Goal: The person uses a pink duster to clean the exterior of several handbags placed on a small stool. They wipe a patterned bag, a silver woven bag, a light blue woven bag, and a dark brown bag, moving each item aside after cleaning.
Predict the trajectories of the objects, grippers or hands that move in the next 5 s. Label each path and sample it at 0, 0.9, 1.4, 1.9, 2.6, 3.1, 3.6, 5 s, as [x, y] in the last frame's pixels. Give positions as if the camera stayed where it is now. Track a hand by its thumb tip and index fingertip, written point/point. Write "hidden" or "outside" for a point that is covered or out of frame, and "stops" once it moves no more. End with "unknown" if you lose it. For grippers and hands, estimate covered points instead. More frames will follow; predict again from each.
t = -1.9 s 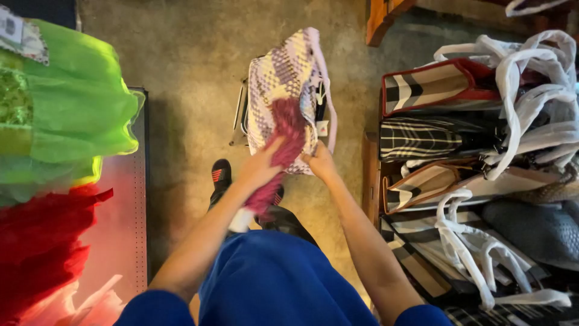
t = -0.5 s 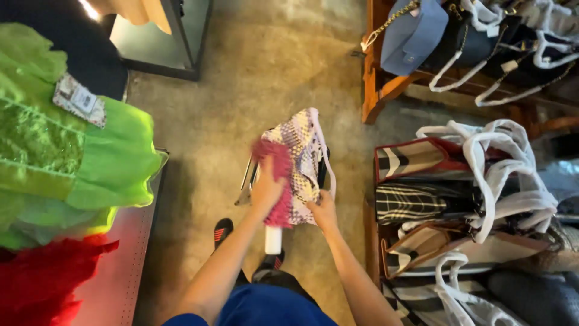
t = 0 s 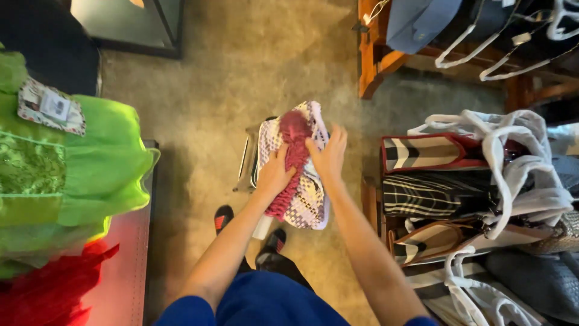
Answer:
pink microfiber duster: [287, 169] [279, 122] [274, 112] [307, 152] [289, 160] [320, 130] [266, 137] [273, 167]
purple patterned woven bag: [300, 172] [301, 173] [312, 144] [325, 167] [325, 169] [318, 173] [319, 170] [327, 164]
left hand: [289, 165]/[277, 142] [281, 125]/[266, 97] [293, 121]/[286, 110] [309, 155]/[310, 128] [293, 157]/[283, 133] [317, 136]/[341, 121] [276, 142]/[287, 131] [278, 164]/[266, 143]
right hand: [309, 142]/[333, 125] [322, 125]/[326, 118] [341, 158]/[348, 149] [335, 188]/[355, 157] [320, 174]/[360, 147] [321, 185]/[362, 159] [327, 208]/[365, 172] [356, 157]/[367, 143]

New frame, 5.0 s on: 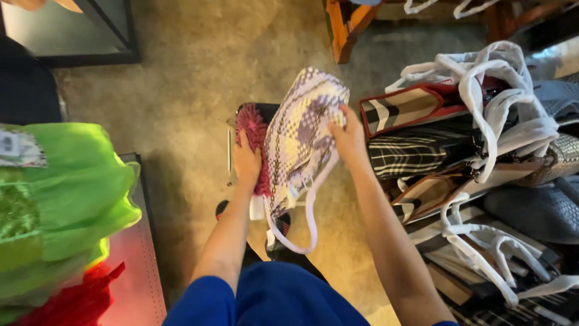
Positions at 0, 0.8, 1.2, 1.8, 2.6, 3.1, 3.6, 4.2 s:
pink microfiber duster: [253, 152] [280, 180] [302, 173] [294, 169] [249, 162] [253, 147] [273, 145] [273, 145]
purple patterned woven bag: [303, 138] [313, 127] [312, 114] [317, 134] [312, 136] [311, 133] [307, 129] [290, 123]
left hand: [258, 148]/[241, 129] [288, 178]/[272, 153] [309, 171]/[302, 142] [303, 167]/[303, 150] [256, 160]/[234, 140] [260, 153]/[247, 136] [316, 110]/[338, 99] [302, 89]/[317, 82]
right hand: [330, 125]/[339, 106] [344, 106]/[351, 92] [342, 102]/[347, 91] [346, 124]/[354, 109] [344, 136]/[350, 120] [342, 127]/[350, 117] [327, 122]/[333, 116] [286, 186]/[297, 182]

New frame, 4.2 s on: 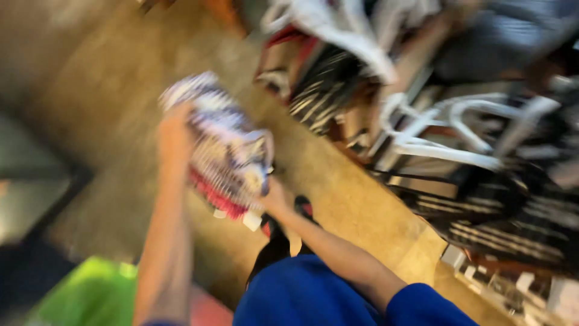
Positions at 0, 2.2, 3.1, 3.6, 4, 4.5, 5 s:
purple patterned woven bag: [220, 143] outside outside [559, 16] outside stops
left hand: [187, 121]/[193, 106] outside outside outside outside outside outside/[572, 34]
right hand: [254, 196]/[263, 185] outside outside outside outside outside [566, 7]/outside

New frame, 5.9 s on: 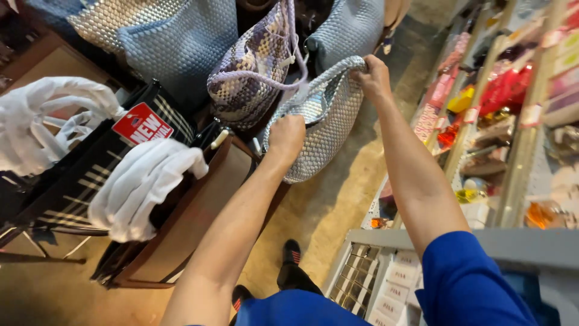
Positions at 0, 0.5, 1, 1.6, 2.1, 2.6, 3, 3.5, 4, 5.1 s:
silver woven bag: [318, 122] [367, 234] outside outside outside outside outside outside outside outside
left hand: [295, 130]/[295, 131] [319, 210]/[322, 208] outside outside outside outside outside outside outside outside
right hand: [352, 73]/[358, 66] [409, 145]/[415, 139] [421, 293]/[429, 284] outside [10, 290]/[11, 282] outside [25, 170]/[35, 165] [1, 186]/[18, 172] outside outside

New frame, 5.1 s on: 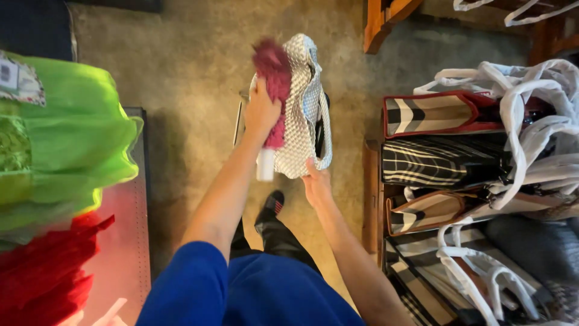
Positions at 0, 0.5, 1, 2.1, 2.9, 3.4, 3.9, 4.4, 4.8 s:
pink microfiber duster: [272, 98] [279, 180] [283, 136] [259, 137] [268, 108] [280, 166] [261, 175] [251, 184] [262, 142]
silver woven bag: [297, 109] [272, 106] [274, 108] [294, 99] [305, 123] [306, 107] [294, 115] [287, 131] [297, 129]
left hand: [276, 98]/[260, 76] [296, 182]/[280, 154] [292, 141]/[289, 110] [267, 119]/[244, 98] [277, 104]/[272, 82] [290, 157]/[278, 130] [264, 172]/[252, 151] [256, 170]/[239, 151] [268, 139]/[250, 120]
right hand: [311, 159]/[305, 153] [298, 124]/[322, 109] [306, 114]/[307, 107] [303, 98]/[308, 102] [321, 117]/[322, 112] [299, 154]/[316, 133] [293, 153]/[304, 140] [299, 162]/[305, 150] [300, 165]/[306, 154]

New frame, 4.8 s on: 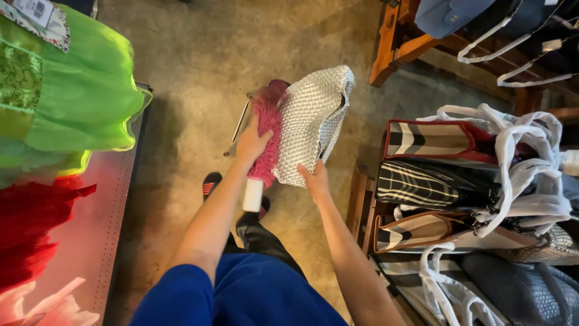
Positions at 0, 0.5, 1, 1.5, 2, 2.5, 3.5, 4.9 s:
pink microfiber duster: [265, 138] [272, 127] [289, 109] [269, 106] [271, 117] [278, 108] [256, 127] [251, 125]
silver woven bag: [311, 125] [312, 114] [312, 114] [312, 114] [312, 114] [312, 114] [312, 114] [300, 119]
left hand: [273, 135]/[259, 113] [275, 115]/[271, 104] [289, 116]/[270, 97] [268, 151]/[265, 151] [263, 152]/[265, 159] [273, 161]/[264, 146] [252, 155]/[237, 148] [262, 125]/[253, 100]
right hand: [299, 166]/[306, 157] [300, 170]/[310, 160] [297, 127]/[293, 120] [274, 118]/[273, 111] [263, 125]/[255, 121] [271, 123]/[266, 124] [250, 154]/[243, 147] [297, 159]/[306, 143]

